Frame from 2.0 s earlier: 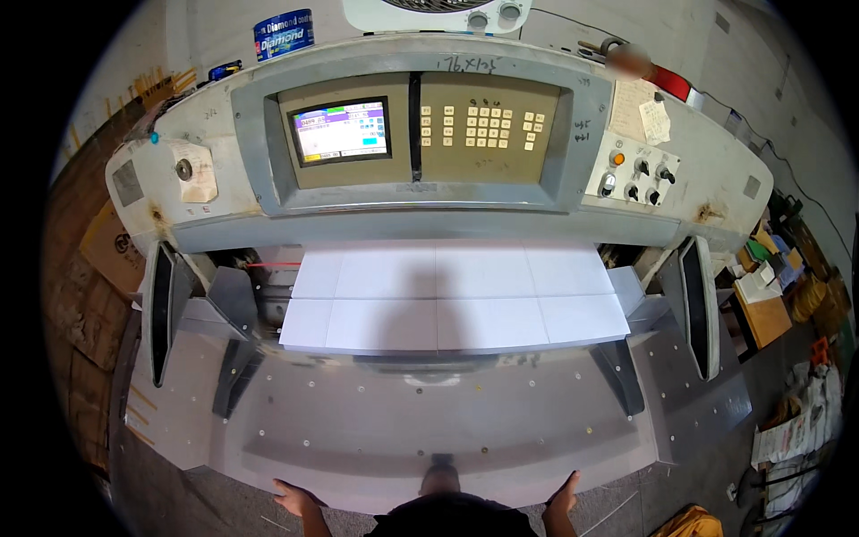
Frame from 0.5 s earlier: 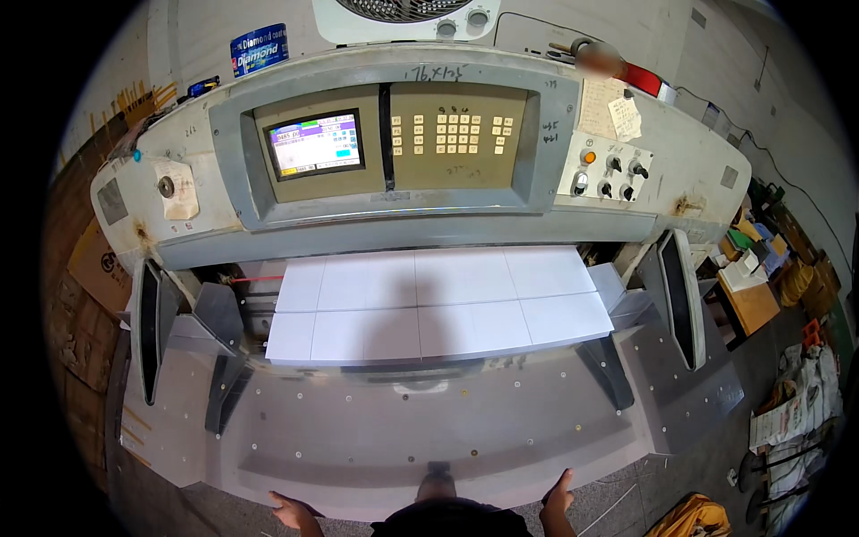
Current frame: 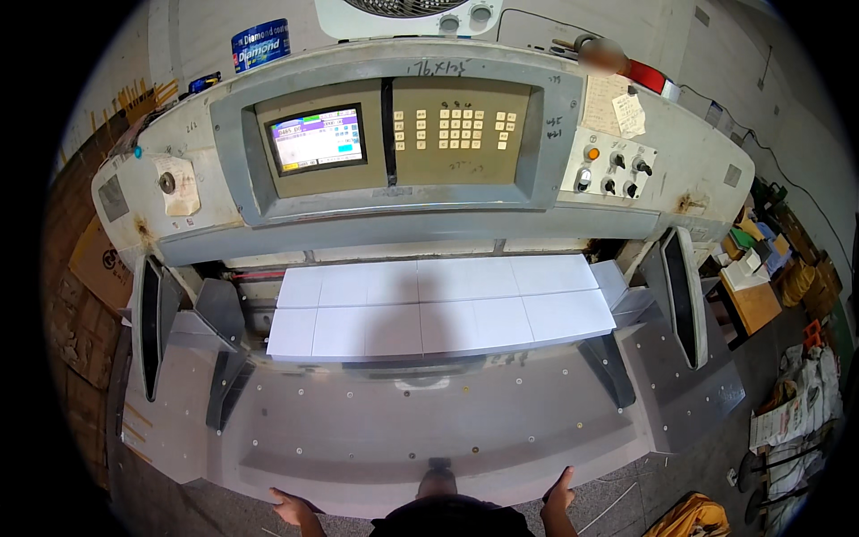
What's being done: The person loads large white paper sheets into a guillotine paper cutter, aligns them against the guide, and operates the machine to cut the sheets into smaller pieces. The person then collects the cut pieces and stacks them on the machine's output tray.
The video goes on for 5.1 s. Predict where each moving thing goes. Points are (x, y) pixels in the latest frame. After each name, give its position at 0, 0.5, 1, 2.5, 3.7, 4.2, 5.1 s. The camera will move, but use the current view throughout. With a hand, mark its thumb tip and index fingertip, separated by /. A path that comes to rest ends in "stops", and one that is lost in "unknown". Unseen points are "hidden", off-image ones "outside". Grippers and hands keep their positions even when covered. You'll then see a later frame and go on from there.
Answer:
right hand: (571, 468)/(558, 479) (570, 468)/(559, 483) (570, 467)/(559, 481) (455, 168)/(465, 158) (486, 201)/(493, 197) (549, 450)/(558, 452) (576, 465)/(558, 471)

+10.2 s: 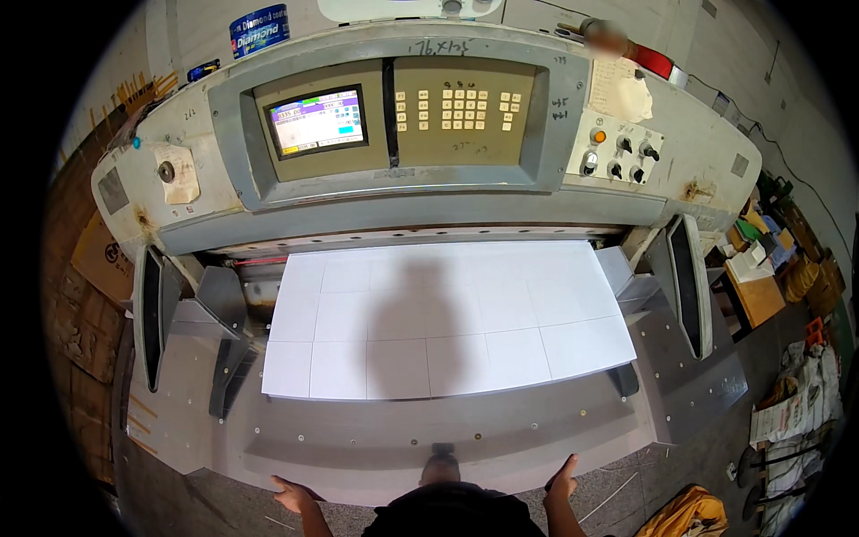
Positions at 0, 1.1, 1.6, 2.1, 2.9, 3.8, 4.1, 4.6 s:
right hand: (572, 455)/(565, 475) (478, 154)/(484, 139) (457, 150)/(460, 139) (493, 177)/(498, 168) (559, 429)/(565, 430) (585, 455)/(570, 462) (585, 457)/(568, 452) (581, 456)/(565, 462)

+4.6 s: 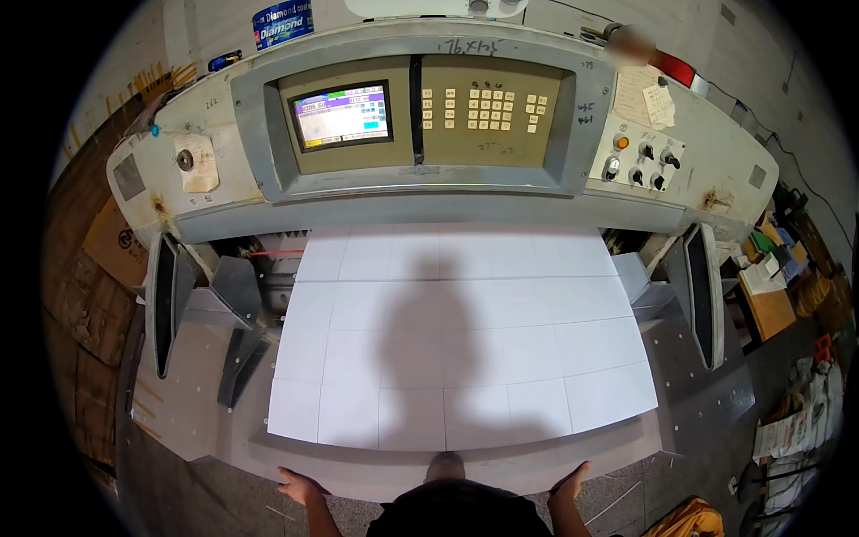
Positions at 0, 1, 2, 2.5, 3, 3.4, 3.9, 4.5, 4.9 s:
right hand: (588, 461)/(572, 466) (589, 461)/(571, 464) (588, 460)/(569, 470) (586, 462)/(568, 472) (586, 460)/(568, 469) (585, 460)/(565, 472) (585, 460)/(564, 472) (575, 464)/(563, 482) (535, 365)/(538, 376)

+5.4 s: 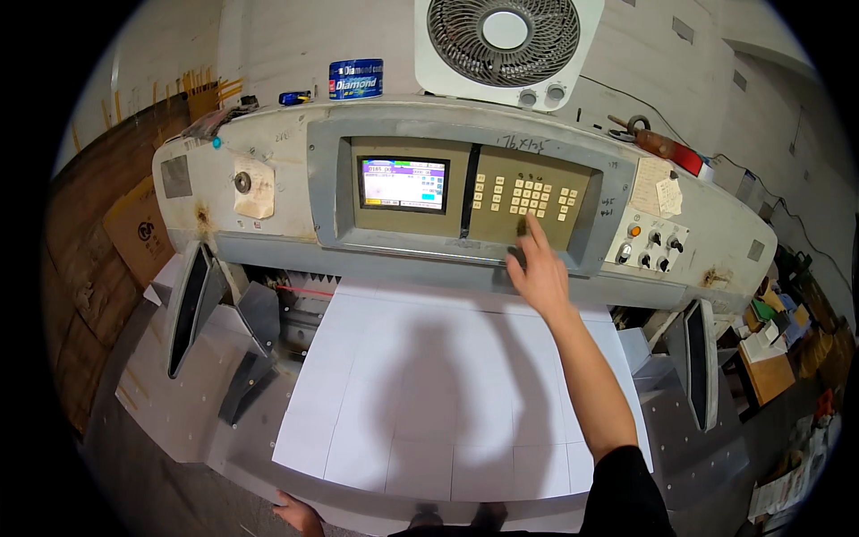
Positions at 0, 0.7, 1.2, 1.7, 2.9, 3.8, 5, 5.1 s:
left hand: (279, 488)/(280, 502) (281, 489)/(283, 502) (283, 487)/(283, 502) (283, 487)/(282, 501) (278, 470)/(300, 472) (278, 465)/(293, 474) (340, 489)/(362, 499) (344, 496)/(365, 503)
right hand: (515, 261)/(524, 251) (522, 247)/(529, 245) (553, 252)/(558, 248) (503, 481)/(499, 486) (501, 506)/(479, 522) (503, 511)/(484, 526) (429, 504)/(412, 513) (439, 507)/(419, 517)

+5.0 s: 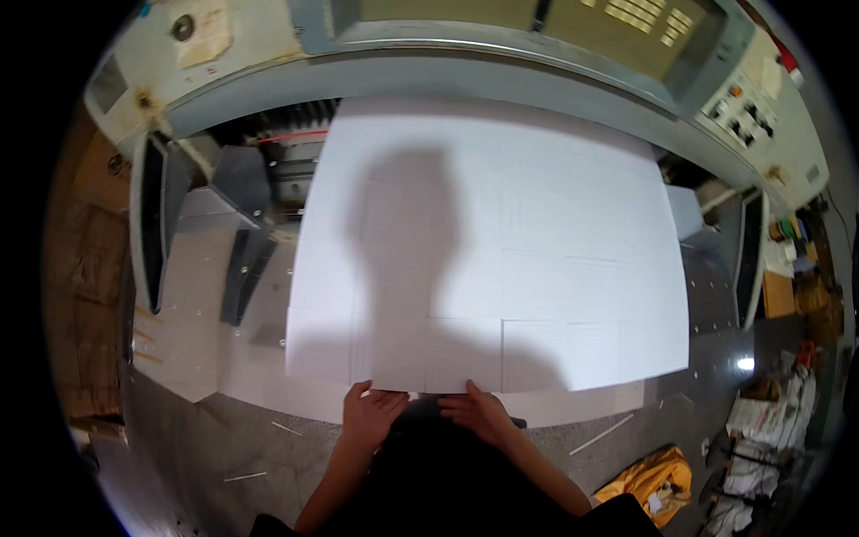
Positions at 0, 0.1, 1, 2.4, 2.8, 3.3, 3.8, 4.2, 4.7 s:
left hand: (368, 384)/(392, 386) (374, 392)/(397, 390) (541, 406)/(547, 404) (571, 382)/(573, 383) (643, 381)/(645, 387) (630, 380)/(631, 381) (649, 369)/(651, 367) (651, 374)/(648, 368) (642, 380)/(645, 376)
right hand: (470, 383)/(451, 394) (482, 386)/(459, 398) (583, 401)/(564, 416) (638, 363)/(612, 379) (660, 360)/(637, 374) (649, 356)/(630, 371) (674, 342)/(668, 344) (665, 335)/(661, 340) (669, 345)/(665, 347)

